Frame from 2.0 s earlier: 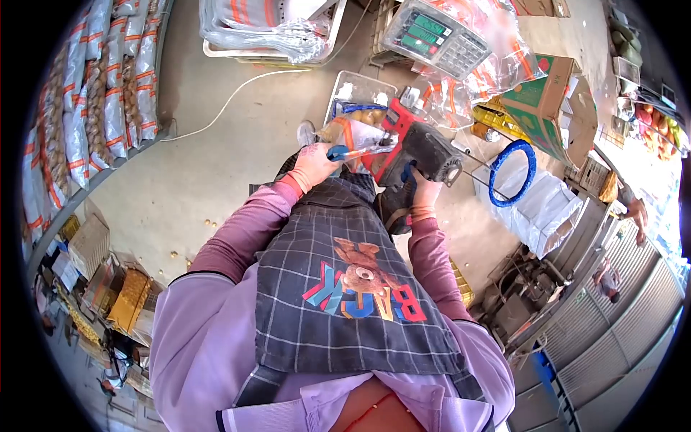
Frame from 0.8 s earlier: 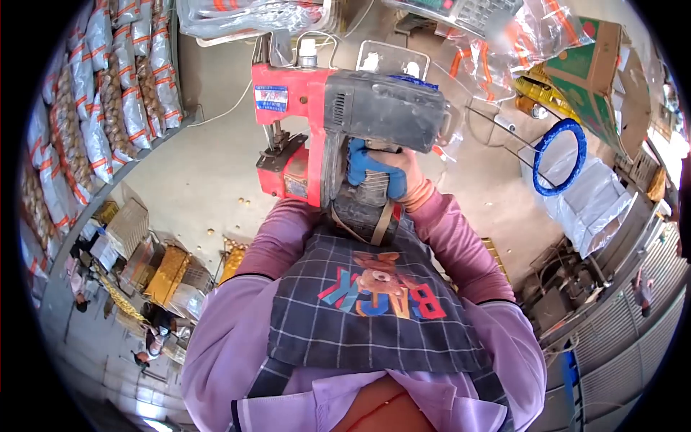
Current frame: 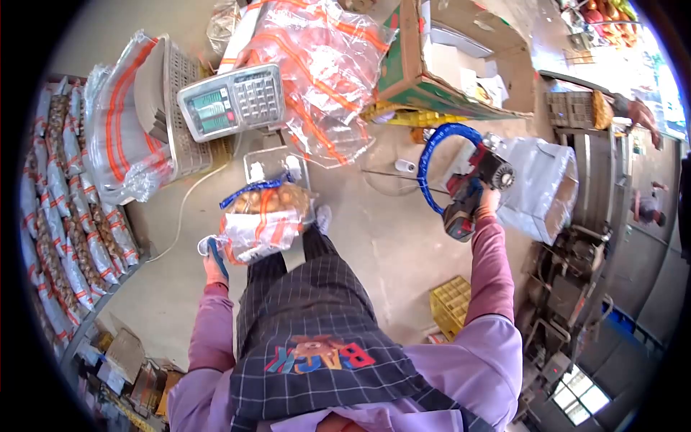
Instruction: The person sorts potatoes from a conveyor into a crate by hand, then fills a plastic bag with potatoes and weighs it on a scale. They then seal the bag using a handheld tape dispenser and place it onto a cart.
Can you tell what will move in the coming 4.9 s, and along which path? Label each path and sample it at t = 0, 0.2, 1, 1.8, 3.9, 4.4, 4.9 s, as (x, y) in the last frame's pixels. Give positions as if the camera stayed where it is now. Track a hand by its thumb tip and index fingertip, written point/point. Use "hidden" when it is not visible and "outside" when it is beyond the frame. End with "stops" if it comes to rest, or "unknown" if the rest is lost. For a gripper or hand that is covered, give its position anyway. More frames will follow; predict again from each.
red and black handheld bag sealer: (475, 186) (465, 176) (458, 187) (458, 187) hidden hidden hidden
full labelled bag of potatoes: (266, 221) (262, 221) (269, 227) (146, 261) (178, 306) stops
open clear bag with orange stripes: hidden hidden hidden hidden (349, 393) (327, 381) (341, 394)
left hand: (210, 242)/(214, 238) (217, 240)/(222, 237) (200, 253)/(204, 259) (156, 317)/(162, 313) (409, 388)/(407, 387) (364, 371)/(360, 367) (369, 384)/(363, 381)
right hand: (473, 184)/(478, 180) (466, 175)/(475, 170) (253, 233)/(253, 231) (135, 341)/(132, 330) (344, 394)/(349, 389) (351, 361)/(350, 359) (352, 388)/(351, 386)

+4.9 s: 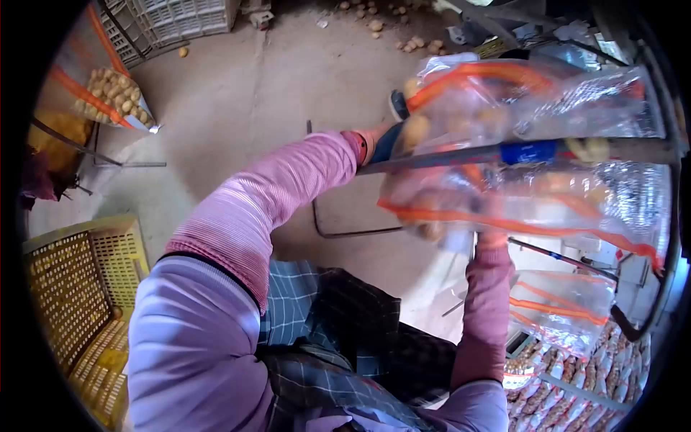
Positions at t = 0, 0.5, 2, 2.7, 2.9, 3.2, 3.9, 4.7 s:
open clear bag with orange stripes: (513, 162) (515, 166) (526, 176) (500, 184) (500, 184) (498, 189) (479, 175) (502, 210)
left hand: (421, 131)/(423, 144) (430, 137)/(429, 144) (448, 155)/(460, 155) (338, 119)/(332, 119) (375, 149)/(366, 155) (377, 178)/(371, 187) (361, 183)/(357, 190) (171, 184)/(180, 169)
right hand: (485, 181)/(472, 166) (484, 188)/(487, 171) (487, 173)/(485, 163) (434, 189)/(434, 187) (395, 207)/(395, 205) (384, 221)/(385, 217) (392, 237)/(391, 234) (342, 421)/(343, 382)

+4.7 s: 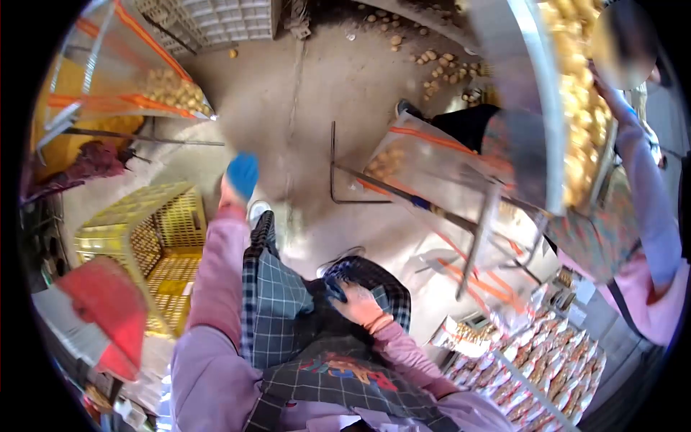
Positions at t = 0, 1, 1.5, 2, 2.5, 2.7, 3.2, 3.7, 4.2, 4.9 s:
right hand: (333, 295)/(336, 279) (586, 182)/(587, 176) (610, 57)/(604, 46) unknown

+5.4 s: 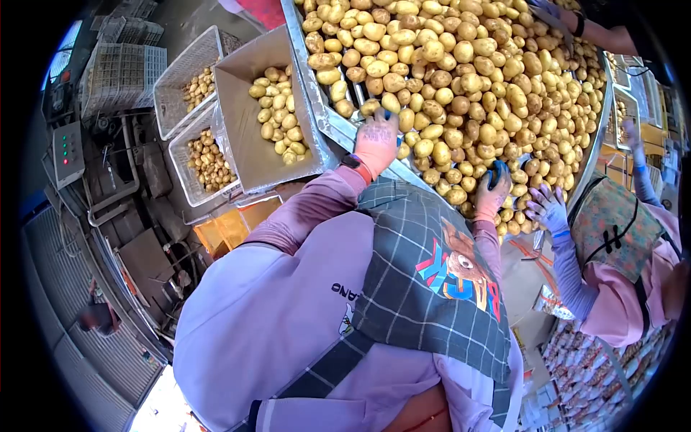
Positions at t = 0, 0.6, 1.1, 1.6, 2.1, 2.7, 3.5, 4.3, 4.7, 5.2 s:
yellow potato: (389, 111) (195, 62) hidden hidden hidden hidden hidden hidden hidden hidden
oval yellow potato: hidden hidden hidden hidden hidden hidden hidden (411, 154) (398, 152) (275, 134)
left hand: (398, 141)/(388, 117) (230, 55)/(215, 49) (403, 54)/(391, 41) (286, 106)/(268, 94) (415, 150)/(422, 125) (416, 149)/(421, 126) (416, 149)/(420, 127) (415, 132)/(427, 142) (397, 130)/(413, 135) (267, 117)/(282, 116)
right hand: (489, 173)/(499, 162) (491, 173)/(500, 164) (487, 182)/(501, 169) (469, 206)/(476, 191) (480, 211)/(487, 202) (501, 172)/(507, 166) (534, 151)/(541, 144) (499, 167)/(504, 157) (478, 158)/(480, 149) (483, 159)/(487, 150)

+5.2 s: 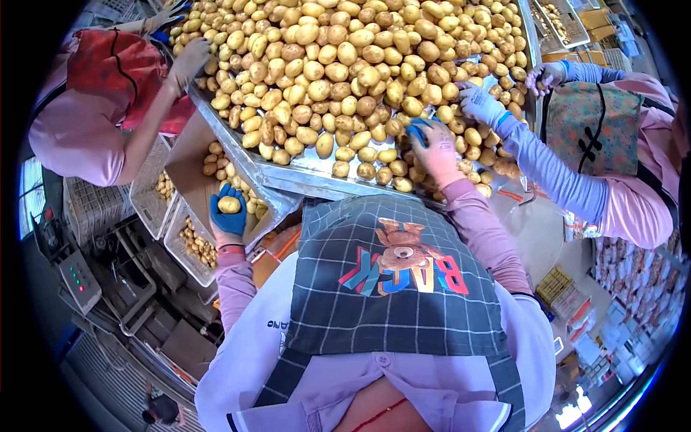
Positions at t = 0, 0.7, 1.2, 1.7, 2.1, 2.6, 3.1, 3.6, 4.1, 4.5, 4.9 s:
round blemished potato: hidden hidden hidden (338, 161) (361, 177) (166, 255) hidden hidden hidden hidden hidden
left hand: (216, 194)/(228, 187) (363, 196)/(369, 172) (304, 159)/(294, 136) (350, 177)/(333, 151) (373, 193)/(358, 155) (173, 237)/(175, 230) (359, 165)/(346, 132) (337, 166)/(330, 144) (339, 151)/(345, 141) (342, 152)/(365, 150) (343, 158)/(365, 164)
right hand: (406, 140)/(408, 128) (432, 196)/(430, 178) (441, 189)/(442, 172) (440, 182)/(444, 169) (377, 194)/(378, 163) (390, 176)/(387, 155) (425, 185)/(426, 168) (449, 132)/(454, 128) (438, 132)/(438, 123) (422, 144)/(426, 125) (403, 165)/(406, 154)

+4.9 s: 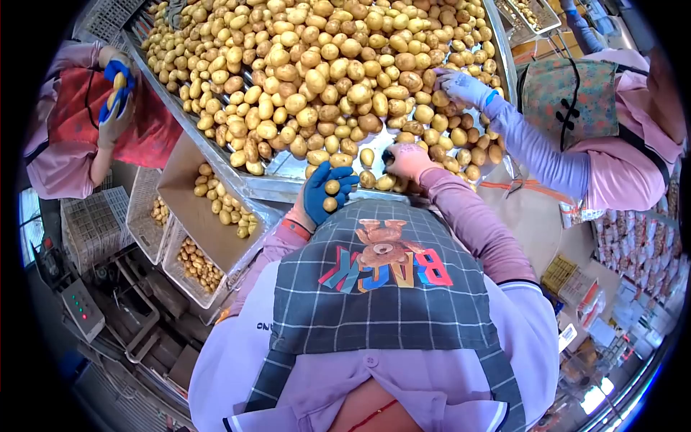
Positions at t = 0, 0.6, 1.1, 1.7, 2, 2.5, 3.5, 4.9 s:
handful of small potatoes: (330, 195) (312, 185) (342, 172) (349, 176) (341, 175) (337, 179) hidden hidden
large yellow potato: hidden hidden hidden hidden (366, 145) (311, 101) hidden hidden
left hand: (325, 164)/(348, 168) (308, 162)/(327, 157) (341, 162)/(357, 155) (351, 169)/(362, 159) (326, 155)/(352, 157) (327, 159)/(334, 169) (251, 287)/(249, 293) (322, 194)/(309, 170)
right hand: (386, 166)/(388, 156) (369, 144)/(373, 138) (413, 106)/(420, 96) (411, 110)/(410, 97) (371, 133)/(358, 122) (315, 107)/(309, 90) (337, 166)/(332, 151) (388, 145)/(389, 129)

